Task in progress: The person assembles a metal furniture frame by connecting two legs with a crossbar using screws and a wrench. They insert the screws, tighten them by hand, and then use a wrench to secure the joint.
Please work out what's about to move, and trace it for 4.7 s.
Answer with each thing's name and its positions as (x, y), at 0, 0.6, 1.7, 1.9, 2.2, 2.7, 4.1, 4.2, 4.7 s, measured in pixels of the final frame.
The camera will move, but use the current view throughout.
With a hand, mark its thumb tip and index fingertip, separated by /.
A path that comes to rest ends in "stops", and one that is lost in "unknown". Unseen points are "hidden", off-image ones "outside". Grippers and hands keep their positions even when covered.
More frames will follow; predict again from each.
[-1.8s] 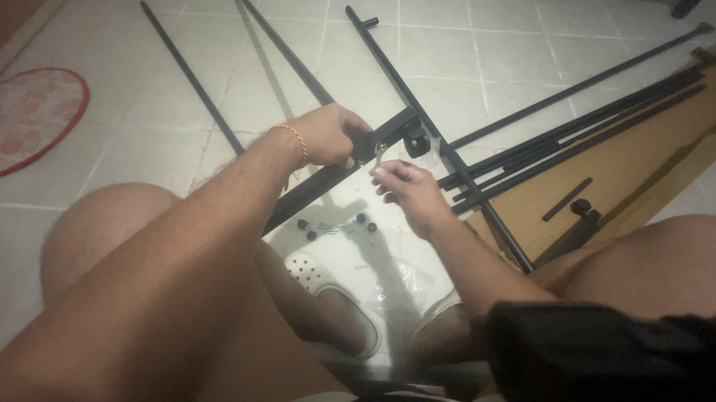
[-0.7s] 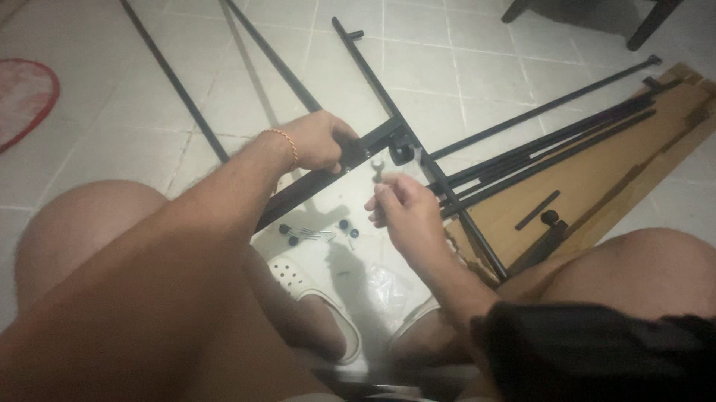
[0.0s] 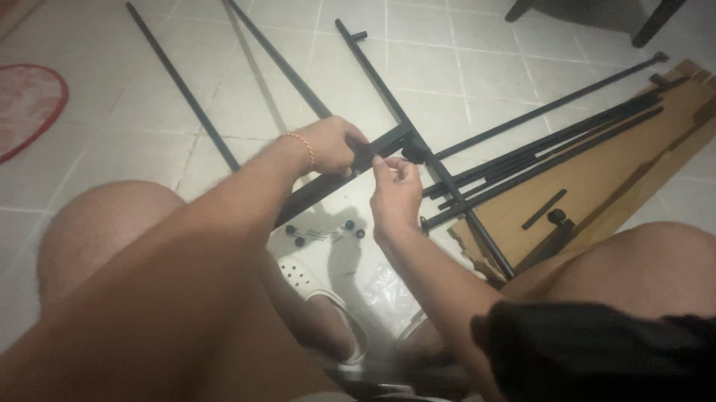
left hand: (347, 173)/(367, 147) (348, 175)/(366, 148) (348, 174)/(367, 153) (348, 175)/(367, 151) (348, 174)/(369, 154) (347, 178)/(367, 157) stops

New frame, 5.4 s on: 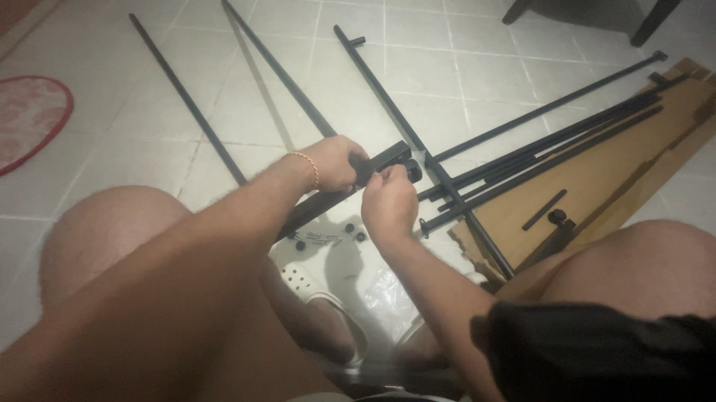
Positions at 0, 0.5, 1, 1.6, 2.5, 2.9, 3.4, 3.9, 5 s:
left hand: (347, 186)/(366, 166) (348, 186)/(369, 167) (353, 185)/(367, 160) (348, 183)/(358, 150) (350, 183)/(357, 148) (350, 183)/(357, 148) (351, 183)/(359, 148) (352, 184)/(362, 150) (347, 181)/(364, 158)
right hand: (375, 173)/(383, 175) (356, 192)/(367, 186) (357, 184)/(366, 195) (362, 198)/(377, 183) (360, 194)/(371, 185) (363, 189)/(373, 185) (361, 192)/(371, 183) (360, 187)/(370, 187) (352, 188)/(352, 197)

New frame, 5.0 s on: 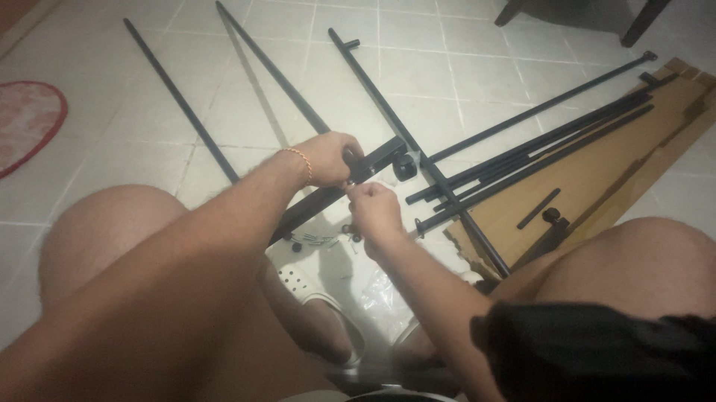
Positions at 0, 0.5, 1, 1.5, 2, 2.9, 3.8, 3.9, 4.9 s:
small silver wrench: hidden (372, 200) (381, 165) (377, 165) (365, 166) (378, 163) (394, 173) (394, 170) (383, 172)
left hand: (344, 184)/(360, 161) (341, 183)/(358, 155) (356, 173)/(362, 149) (354, 173)/(360, 149) (353, 172)/(357, 146) (352, 171)/(357, 152) (354, 168)/(361, 150) (355, 169)/(363, 151) (357, 174)/(365, 155)
right hand: (349, 190)/(349, 200) (375, 200)/(369, 195) (383, 181)/(380, 168) (385, 175)/(382, 170) (361, 179)/(355, 180) (382, 169)/(379, 169) (382, 179)/(386, 181) (375, 176)/(385, 173) (371, 168)/(382, 163)

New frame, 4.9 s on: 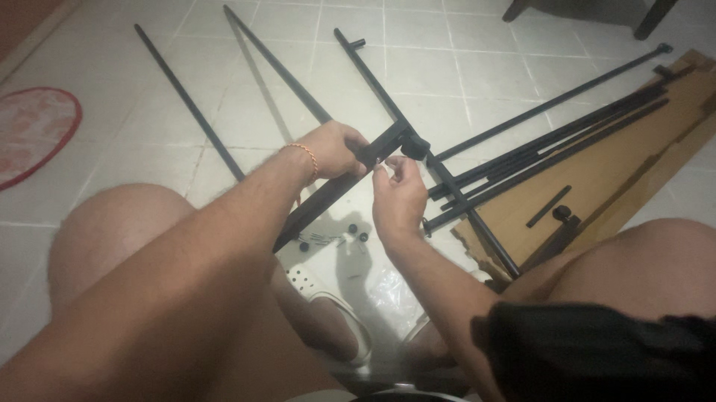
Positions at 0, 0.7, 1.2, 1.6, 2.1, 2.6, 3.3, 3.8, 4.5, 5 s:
black metal leg with caster base bar: (330, 192) (331, 190) (330, 193) (334, 188) (334, 190) (333, 191) (334, 193) (324, 186) (334, 165) (391, 188)
small silver wrench: (388, 170) (390, 164) (387, 158) (391, 155) (401, 163) (389, 159) (384, 161) (374, 152) (405, 108) (457, 139)
left hand: (363, 172)/(370, 153) (363, 173)/(368, 148) (357, 176)/(367, 151) (360, 171)/(367, 142) (360, 173)/(370, 146) (362, 174)/(370, 147) (359, 174)/(369, 151) (358, 165)/(342, 139) (366, 110)/(376, 132) (418, 132)/(422, 155)
right hand: (376, 166)/(387, 160) (376, 159)/(376, 164) (379, 156)/(381, 163) (380, 153)/(386, 162) (383, 155)/(381, 166) (381, 158)/(391, 163) (379, 167)/(389, 163) (367, 158)/(382, 149) (385, 107)/(408, 102) (449, 143)/(462, 135)

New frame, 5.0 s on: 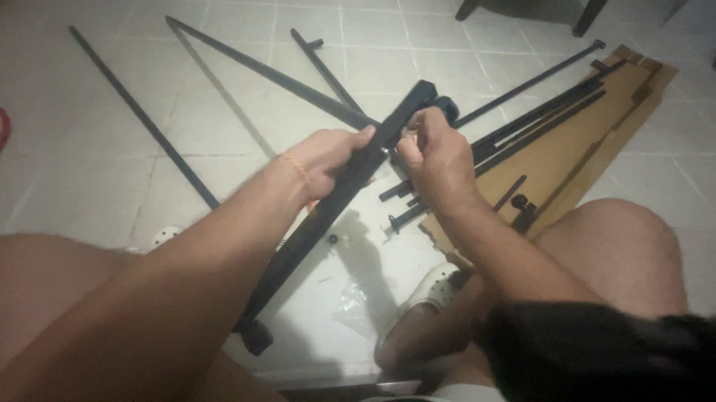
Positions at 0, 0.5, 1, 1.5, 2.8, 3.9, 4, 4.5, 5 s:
black metal leg with caster base bar: (349, 186) (340, 177) (337, 164) (335, 164) (332, 158) (337, 157) (337, 158) (313, 143) (300, 132)
small silver wrench: (409, 134) (386, 169) (376, 135) (370, 134) (357, 129) (378, 115) (375, 111) (340, 90) (318, 59)
left hand: (372, 129)/(378, 152) (350, 114)/(362, 134) (343, 95)/(359, 123) (344, 95)/(359, 122) (333, 85)/(352, 110) (346, 87)/(360, 110) (346, 86)/(359, 110) (320, 88)/(326, 91) (307, 68)/(315, 78)
right hand: (402, 139)/(414, 130) (390, 174)/(380, 179) (383, 132)/(382, 138) (373, 133)/(371, 141) (356, 139)/(353, 153) (387, 117)/(383, 122) (384, 113)/(382, 118) (346, 88)/(348, 92) (329, 61)/(332, 65)

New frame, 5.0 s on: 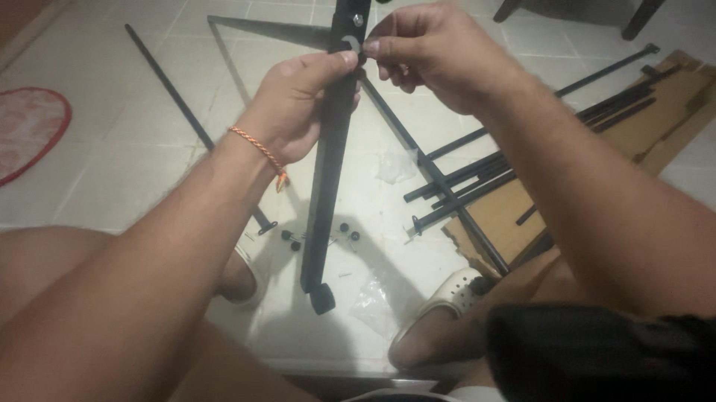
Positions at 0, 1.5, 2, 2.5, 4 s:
black metal leg with caster base bar: (335, 121) (338, 130) (338, 128) (341, 119) (231, 192)
small silver wrench: (358, 47) (348, 61) (354, 67) (376, 77) hidden
left hand: (347, 55)/(353, 66) (322, 28)/(346, 51) (325, 27)/(351, 45) (322, 24)/(351, 30) (185, 72)/(193, 87)
right hand: (370, 50)/(372, 54) (345, 68)/(351, 78) (363, 85)/(355, 76) (385, 103)/(381, 86) (348, 138)/(337, 145)

